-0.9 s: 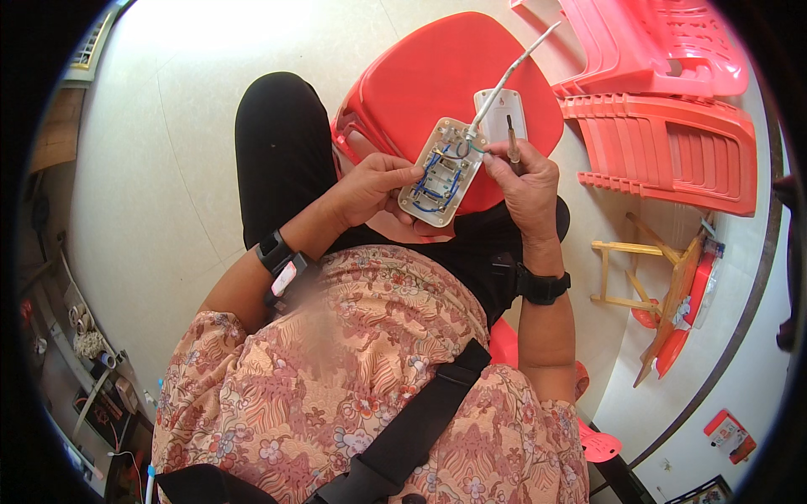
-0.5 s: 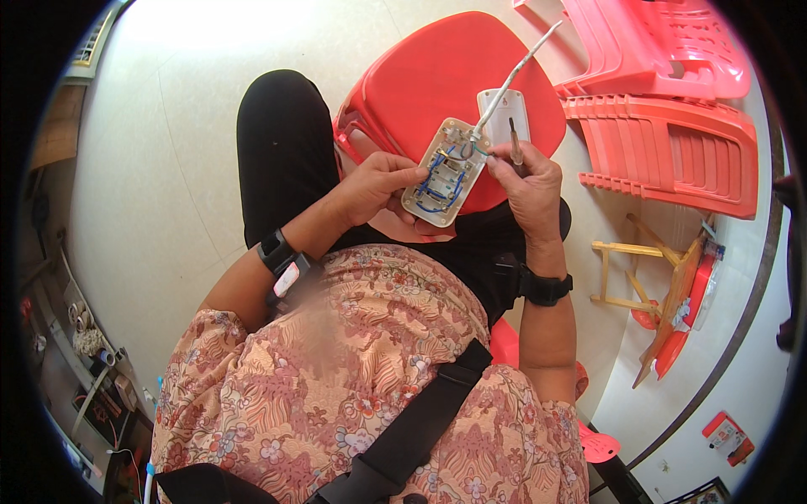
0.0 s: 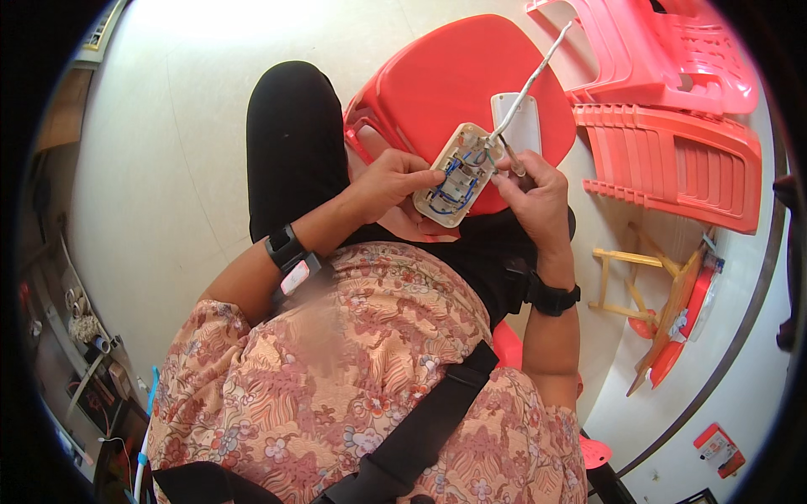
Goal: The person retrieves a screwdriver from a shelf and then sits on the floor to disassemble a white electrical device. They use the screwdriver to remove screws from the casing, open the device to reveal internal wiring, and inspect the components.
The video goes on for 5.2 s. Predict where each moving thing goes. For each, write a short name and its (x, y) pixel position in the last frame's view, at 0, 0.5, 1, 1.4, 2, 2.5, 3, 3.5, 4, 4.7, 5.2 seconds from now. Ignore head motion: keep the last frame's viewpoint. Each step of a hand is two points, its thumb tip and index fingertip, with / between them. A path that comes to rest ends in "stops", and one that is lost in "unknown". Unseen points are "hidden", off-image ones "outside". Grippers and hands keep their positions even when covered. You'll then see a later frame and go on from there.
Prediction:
small clear-handled screwdriver: (513, 161) (471, 162) (537, 153) (501, 140) (493, 130) (527, 137) (539, 150) (539, 162) (508, 167) (498, 157) (510, 162)
left hand: (443, 170)/(447, 187) (447, 173)/(449, 189) (443, 172)/(444, 188) (438, 172)/(442, 186) (437, 173)/(441, 186) (428, 165)/(440, 184) (424, 160)/(440, 183) (428, 163)/(440, 183) (440, 173)/(443, 190) (435, 170)/(441, 185) (430, 160)/(439, 184)
right hand: (497, 176)/(501, 169) (472, 174)/(478, 166) (515, 166)/(520, 171) (486, 157)/(491, 160) (477, 153)/(483, 155) (503, 147)/(504, 147) (517, 163)/(520, 162) (520, 176)/(522, 176) (495, 182)/(499, 176) (488, 186)/(481, 170) (498, 174)/(499, 165)

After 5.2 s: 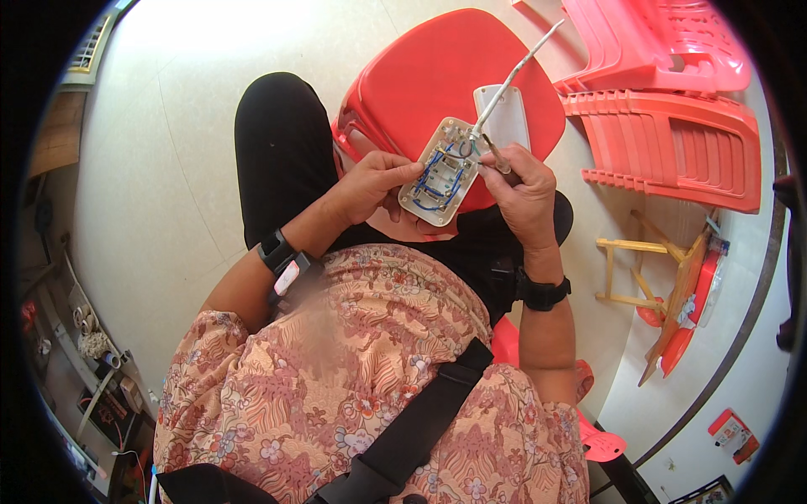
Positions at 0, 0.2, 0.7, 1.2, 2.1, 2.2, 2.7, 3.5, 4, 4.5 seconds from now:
small clear-handled screwdriver: (497, 156) (500, 154) (506, 153) (504, 152) (485, 173) (486, 171) (475, 165) (477, 159) (478, 153) (490, 148)
left hand: (417, 161)/(428, 184) (414, 158)/(428, 183) (410, 148)/(433, 173) (437, 179)/(443, 172) (417, 201)/(424, 188) (416, 200)/(424, 188) (413, 196)/(425, 185) (417, 191)/(427, 184) (418, 189)/(428, 183) (417, 183)/(427, 180)
right hand: (486, 170)/(486, 160) (484, 168)/(486, 161) (477, 162)/(481, 157) (475, 162)/(481, 157) (463, 180)/(466, 169) (463, 179)/(467, 169) (465, 178)/(469, 171) (468, 174)/(473, 166) (469, 174)/(475, 167) (472, 165)/(476, 162)

